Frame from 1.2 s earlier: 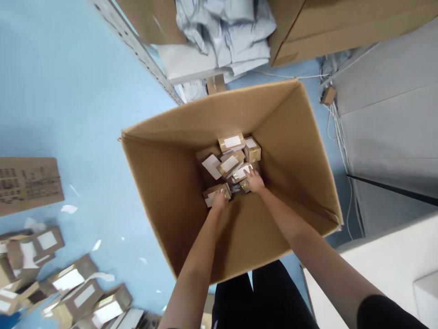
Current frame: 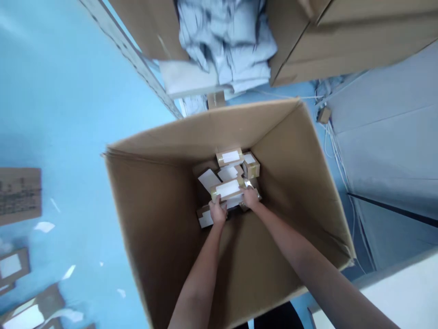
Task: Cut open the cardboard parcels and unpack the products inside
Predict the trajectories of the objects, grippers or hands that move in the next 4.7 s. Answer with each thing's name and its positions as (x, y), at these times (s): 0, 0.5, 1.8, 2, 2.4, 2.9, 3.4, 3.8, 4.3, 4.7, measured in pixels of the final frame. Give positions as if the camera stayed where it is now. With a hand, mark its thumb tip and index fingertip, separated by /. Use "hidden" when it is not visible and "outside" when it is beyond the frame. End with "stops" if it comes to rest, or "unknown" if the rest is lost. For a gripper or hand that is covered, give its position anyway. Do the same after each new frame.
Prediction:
small taped cardboard parcel: (228, 190) (232, 203) outside outside outside outside outside outside outside outside
left hand: (225, 205)/(219, 195) (211, 233)/(206, 214) outside outside outside outside outside outside outside outside
right hand: (243, 195)/(239, 187) (268, 225)/(261, 204) outside outside outside outside outside outside outside outside

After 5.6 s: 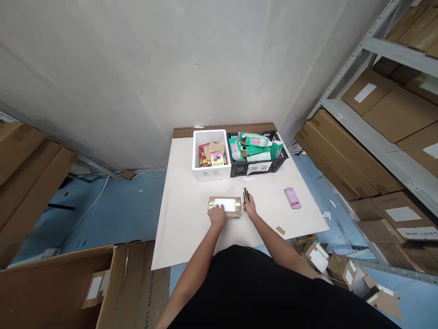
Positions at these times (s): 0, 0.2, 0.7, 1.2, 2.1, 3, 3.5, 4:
black and yellow utility knife: (248, 210) (248, 207) (245, 205) (249, 214) (245, 210) (248, 212) (242, 199) (241, 188)

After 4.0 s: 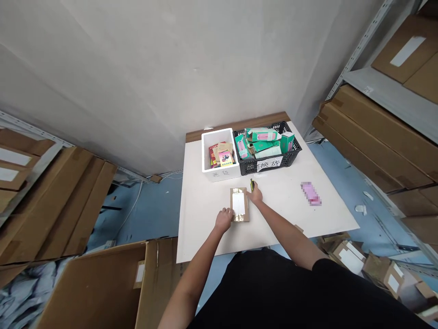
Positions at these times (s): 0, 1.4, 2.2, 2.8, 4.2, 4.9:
small taped cardboard parcel: (239, 205) (237, 206) (239, 206) (252, 209) (215, 216) (228, 213)
black and yellow utility knife: (252, 186) (258, 205) (254, 206) (263, 200) (230, 216) (223, 200)
left hand: (230, 219)/(235, 211) (238, 214)/(236, 204) (238, 211)/(230, 200) (241, 222)/(247, 207) (210, 233)/(211, 207) (228, 229)/(223, 206)
right hand: (246, 192)/(254, 183) (254, 202)/(257, 208) (249, 207)/(255, 208) (259, 195)/(261, 199) (226, 208)/(227, 211) (224, 205)/(222, 196)

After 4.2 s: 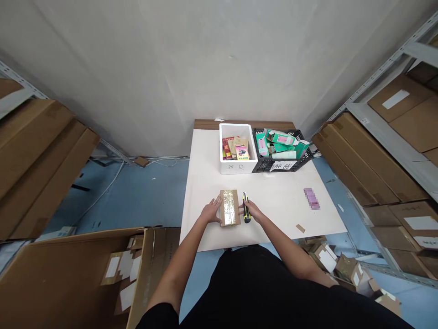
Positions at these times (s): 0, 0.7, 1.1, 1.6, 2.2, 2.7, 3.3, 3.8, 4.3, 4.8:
small taped cardboard parcel: (229, 207) (241, 206) (239, 204) (242, 205) (240, 200) (240, 199) (240, 199) (240, 200) (241, 197) (250, 199)
black and yellow utility knife: (246, 208) (237, 192) (241, 201) (262, 220) (259, 193) (266, 205) (265, 201) (268, 208) (270, 202) (272, 197)
left hand: (221, 224)/(224, 198) (239, 222)/(235, 198) (239, 222)/(233, 197) (241, 222)/(236, 197) (243, 213)/(238, 206) (242, 213)/(241, 199) (240, 209)/(241, 198) (240, 208)/(241, 199) (231, 205)/(232, 195) (244, 209)/(252, 195)
right hand: (243, 200)/(242, 203) (239, 197)/(235, 189) (243, 208)/(239, 199) (262, 224)/(259, 215) (253, 191)/(258, 190) (261, 197)/(263, 205) (257, 198)/(263, 205) (262, 202)/(264, 210) unknown

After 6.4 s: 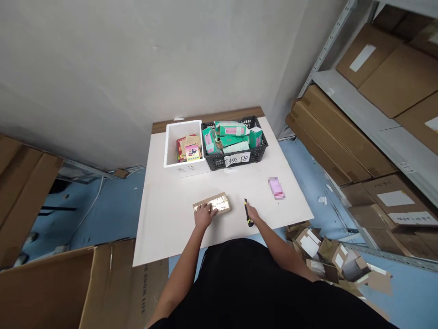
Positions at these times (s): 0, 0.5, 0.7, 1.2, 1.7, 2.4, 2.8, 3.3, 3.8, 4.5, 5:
small taped cardboard parcel: (212, 207) (219, 205) (219, 208) (222, 208) (222, 209) (225, 206) (225, 209) (226, 210) (228, 210) stops
left hand: (215, 210)/(210, 203) (213, 209)/(207, 201) (214, 208)/(207, 206) (212, 210)/(212, 215) (207, 209)/(200, 205) (222, 224)/(219, 216) (219, 230)/(217, 228) (219, 231)/(218, 227) stops
right hand: (245, 201)/(244, 211) (228, 204)/(234, 197) (224, 203)/(232, 194) (221, 204)/(230, 191) (234, 204)/(236, 192) (233, 203)/(228, 189) (228, 200)/(227, 187) (225, 208)/(223, 195) (225, 203)/(225, 193) (233, 203)/(232, 200) (225, 201)/(227, 195)

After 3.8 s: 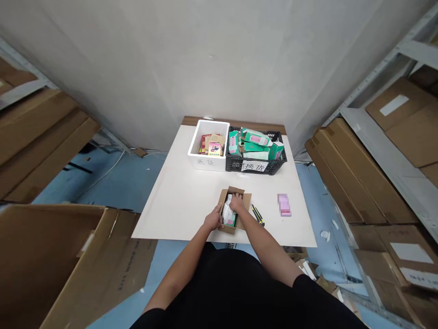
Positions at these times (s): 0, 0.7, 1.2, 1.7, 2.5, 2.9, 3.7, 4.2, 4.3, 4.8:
small taped cardboard parcel: (232, 211) (235, 214) (234, 214) (218, 204) (194, 202) stops
green and white product box: (233, 214) (236, 214) (234, 215) (225, 193) (230, 203) (232, 203) (231, 199) (231, 202) (230, 201) (230, 205)
white bottle: hidden hidden hidden hidden hidden hidden hidden (230, 202) (230, 200) (234, 192)
left hand: (221, 229)/(221, 226) (222, 230)/(223, 226) (222, 229)/(222, 226) (214, 220)/(212, 221) (190, 213)/(191, 203) (226, 207)/(234, 198) (227, 194)/(228, 192) (225, 206)/(228, 193) stops
right hand: (231, 204)/(232, 195) (239, 206)/(238, 202) (232, 202)/(235, 196) (228, 191)/(226, 182) (233, 208)/(228, 195) (234, 205)/(234, 194) (233, 204)/(235, 196) (231, 204)/(232, 198) (228, 205)/(231, 198) (232, 192)/(235, 186)

